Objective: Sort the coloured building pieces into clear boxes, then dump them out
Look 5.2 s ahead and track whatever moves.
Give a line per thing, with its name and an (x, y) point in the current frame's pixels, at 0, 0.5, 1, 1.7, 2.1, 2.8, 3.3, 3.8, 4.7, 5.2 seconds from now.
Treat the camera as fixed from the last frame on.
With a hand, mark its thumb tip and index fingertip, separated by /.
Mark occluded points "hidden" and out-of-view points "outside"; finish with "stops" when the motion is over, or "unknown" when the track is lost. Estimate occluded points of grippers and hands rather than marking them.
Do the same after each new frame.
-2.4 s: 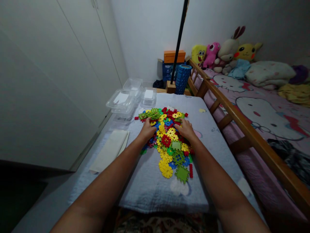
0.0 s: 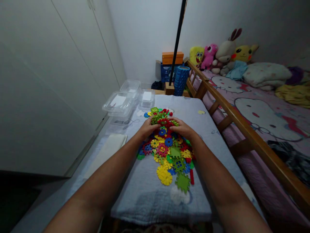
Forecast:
left hand: (162, 126)/(161, 118) (154, 124)/(149, 126) (163, 115)/(159, 111) (166, 137)/(166, 125) (154, 177)/(157, 142) (159, 157)/(158, 142) (170, 189)/(170, 156) (167, 163)/(165, 145) (153, 159)/(144, 134) (163, 155)/(157, 132)
right hand: (169, 130)/(166, 121) (182, 137)/(181, 129) (187, 143)/(191, 131) (179, 142)/(182, 126) (183, 164)/(184, 139) (171, 134)/(172, 126) (175, 126)/(173, 125) (175, 136)/(176, 141) (184, 165)/(189, 141) (174, 152)/(175, 133)

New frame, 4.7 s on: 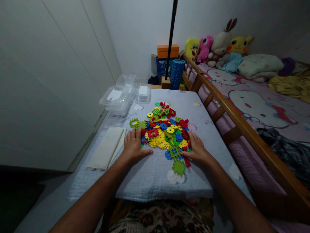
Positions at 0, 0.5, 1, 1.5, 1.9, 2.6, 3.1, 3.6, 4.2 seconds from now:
pile of coloured plastic building pieces: (164, 131) (162, 128) (163, 127) (164, 124) (165, 126) (163, 128) (164, 129) (164, 130) (164, 133)
left hand: (151, 149)/(141, 127) (160, 145)/(153, 124) (165, 134)/(155, 116) (168, 117)/(162, 108) (158, 117)/(149, 104) (151, 131)/(144, 118) (160, 138)/(159, 127) (150, 112)/(149, 108) (159, 124)/(160, 119)
right hand: (180, 153)/(185, 131) (170, 141)/(170, 124) (166, 128)/(167, 121) (171, 112)/(171, 113) (175, 110)/(176, 110) (170, 110)/(171, 106) (164, 117)/(162, 114) (186, 115)/(187, 113) (170, 117)/(168, 118)

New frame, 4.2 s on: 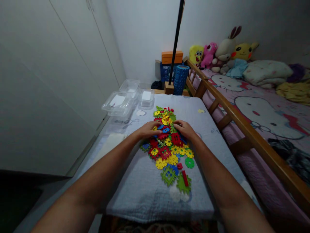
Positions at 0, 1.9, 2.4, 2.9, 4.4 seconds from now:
left hand: (162, 132)/(163, 127) (152, 129)/(151, 124) (152, 129)/(150, 122) (151, 130)/(150, 123) (149, 129)/(150, 126)

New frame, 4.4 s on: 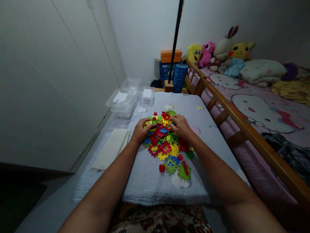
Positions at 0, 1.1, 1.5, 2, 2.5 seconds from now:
left hand: (151, 125)/(151, 122) (165, 158)/(165, 141) (158, 147)/(160, 136) (173, 144)/(175, 133) (164, 151)/(167, 146)
right hand: (169, 125)/(167, 121) (173, 125)/(171, 124) (182, 131)/(180, 128) (177, 166)/(179, 139) (176, 141)/(176, 130)

